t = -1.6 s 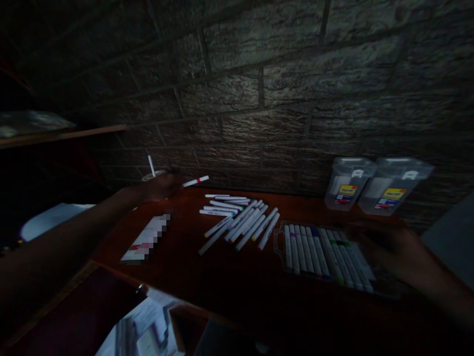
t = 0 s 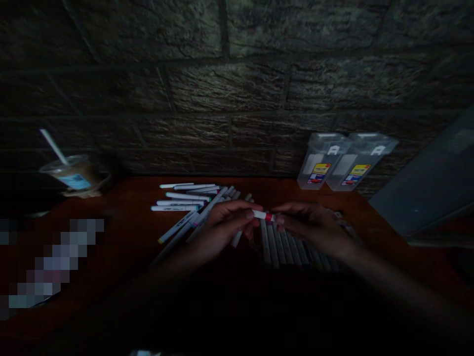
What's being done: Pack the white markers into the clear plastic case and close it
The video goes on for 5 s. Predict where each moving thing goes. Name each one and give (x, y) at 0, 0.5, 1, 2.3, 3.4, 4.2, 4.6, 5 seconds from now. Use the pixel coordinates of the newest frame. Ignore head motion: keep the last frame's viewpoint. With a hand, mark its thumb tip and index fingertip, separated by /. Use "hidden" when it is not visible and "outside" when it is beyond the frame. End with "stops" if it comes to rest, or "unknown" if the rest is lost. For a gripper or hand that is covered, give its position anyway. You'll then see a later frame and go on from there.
white marker with red band: (273, 218) (281, 219) (275, 219) (262, 211) (271, 221) (269, 217) (263, 205) (268, 204)
left hand: (256, 215)/(261, 212) (259, 226)/(264, 213) (259, 224)/(263, 217) (246, 203)/(252, 208) (262, 223)/(264, 222) (255, 215)/(258, 213) (248, 205)/(253, 201) (246, 201)/(256, 199)
right hand: (274, 220)/(268, 217) (282, 213)/(288, 220) (277, 219)/(278, 218) (280, 213)/(277, 212) (271, 225)/(272, 224) (272, 222)/(271, 217) (288, 203)/(283, 204) (291, 197)/(291, 203)

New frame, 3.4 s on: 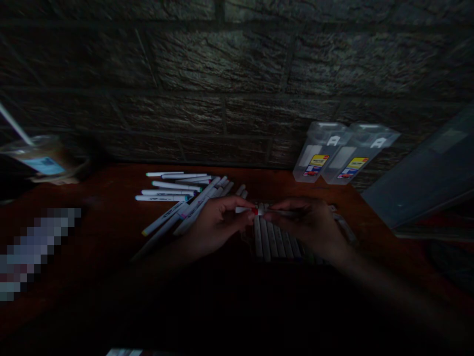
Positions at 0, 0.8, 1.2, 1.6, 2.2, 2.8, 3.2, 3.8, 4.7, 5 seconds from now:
white marker with red band: (265, 212) (264, 207) (258, 194) (264, 193) (267, 200) (266, 220) (262, 216) (258, 196) (268, 199) (266, 211)
left hand: (256, 214)/(258, 213) (248, 206)/(252, 204) (241, 195)/(247, 191) (239, 191)/(250, 188) (245, 200)/(253, 195) (259, 224)/(265, 223) (258, 217)/(258, 215) (239, 190)/(244, 193) (248, 201)/(253, 195) (254, 213)/(259, 212)
right hand: (265, 216)/(266, 215) (267, 213)/(265, 208) (284, 193)/(279, 194) (288, 187)/(287, 194) (279, 197)/(283, 200) (263, 224)/(265, 226) (264, 222)/(264, 217) (283, 195)/(278, 197) (282, 192)/(282, 198) (268, 216)/(269, 213)

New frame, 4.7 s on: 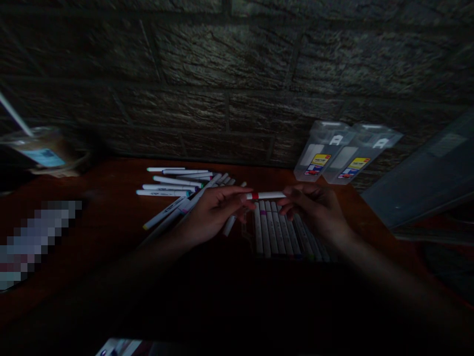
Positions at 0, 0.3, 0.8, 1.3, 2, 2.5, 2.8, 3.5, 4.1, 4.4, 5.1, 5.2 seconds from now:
white marker with red band: (270, 196) (267, 208) (267, 216) (264, 205) (260, 191) (267, 189) (268, 199) (267, 217) (258, 201) (257, 197) (269, 192) (267, 193)
left hand: (249, 197)/(255, 192) (256, 210)/(260, 209) (259, 220)/(268, 218) (254, 207)/(256, 206) (233, 183)/(243, 186) (240, 190)/(250, 184) (246, 198)/(251, 194) (258, 220)/(266, 217) (246, 195)/(247, 201) (240, 190)/(241, 197) (245, 193)/(253, 186) (245, 193)/(253, 186)
right hand: (284, 190)/(283, 195) (269, 213)/(270, 210) (264, 222)/(265, 220) (269, 211)/(270, 206) (286, 188)/(284, 193) (289, 183)/(290, 188) (274, 201)/(277, 202) (263, 221)/(266, 221) (273, 204)/(270, 202) (280, 198)/(270, 195) (291, 183)/(285, 187) (289, 185)/(285, 191)

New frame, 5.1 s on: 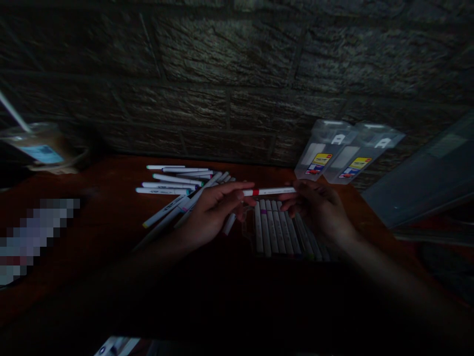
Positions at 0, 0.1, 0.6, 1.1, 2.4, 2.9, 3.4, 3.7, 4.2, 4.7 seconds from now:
white marker with red band: (270, 191) (268, 192) (266, 208) (267, 211) (272, 191) (270, 209) (267, 213) (260, 204) (252, 195) (261, 207)
left hand: (246, 192)/(254, 184) (246, 192)/(253, 185) (258, 211)/(255, 210) (259, 211)/(263, 208) (249, 192)/(259, 184) (258, 210)/(260, 206) (261, 215)/(265, 213) (251, 197)/(252, 202) (236, 180)/(236, 186) (244, 195)/(254, 182)
right hand: (292, 182)/(287, 186) (290, 185)/(287, 190) (269, 213)/(274, 210) (266, 214)/(269, 212) (291, 182)/(291, 189) (266, 213)/(267, 210) (264, 218)/(265, 215) (270, 211)/(266, 205) (277, 204)/(263, 195) (266, 216)/(261, 212)

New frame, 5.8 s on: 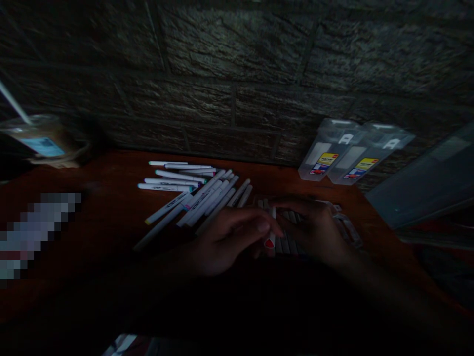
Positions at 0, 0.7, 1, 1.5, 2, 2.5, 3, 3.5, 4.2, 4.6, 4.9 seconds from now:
white marker with red band: (271, 227) (272, 198) (275, 224) (272, 236) (277, 216) (262, 195) (300, 218) (360, 221) (337, 232) stops
left hand: (274, 224)/(282, 238) (255, 199)/(260, 194) (261, 218)/(264, 215) (263, 220)/(267, 220) (261, 217)/(265, 213) (246, 183)/(250, 181) (278, 202)/(281, 178) (326, 238)/(335, 233) (345, 262)/(347, 261) (349, 261)/(348, 261) (357, 241)/(353, 236)
right hand: (277, 214)/(266, 208) (286, 200)/(288, 193) (276, 239)/(277, 221) (274, 251)/(270, 235) (283, 226)/(288, 216) (279, 207)/(285, 207) (292, 207)/(286, 176) (351, 206)/(346, 188) (326, 214)/(319, 205) (327, 216)/(316, 209) (347, 202)/(342, 205)

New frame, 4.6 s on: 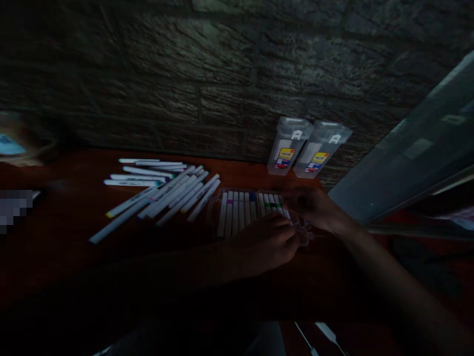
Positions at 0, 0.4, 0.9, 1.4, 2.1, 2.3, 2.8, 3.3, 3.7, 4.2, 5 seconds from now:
white marker: (139, 160) (139, 160) (137, 159) (119, 141) (215, 177) (225, 182) (235, 180) (232, 183) (233, 179) (232, 182) (233, 177)
left hand: (292, 239)/(293, 240) (284, 216)/(286, 214) (134, 149)/(137, 143) (111, 140)/(109, 138) (227, 181)/(230, 186) (212, 177)/(216, 175) (207, 179)/(219, 174) (210, 180)/(217, 176) (207, 180)/(218, 172) (208, 185)/(217, 175) (214, 185)/(220, 174)
right hand: (282, 202)/(275, 198) (294, 188)/(289, 190) (294, 186)/(290, 188) (297, 182)/(295, 183) (231, 189)/(225, 179) (236, 181)/(236, 184) (252, 168)/(251, 174) (249, 175)/(246, 176) (251, 174)/(251, 176) stops

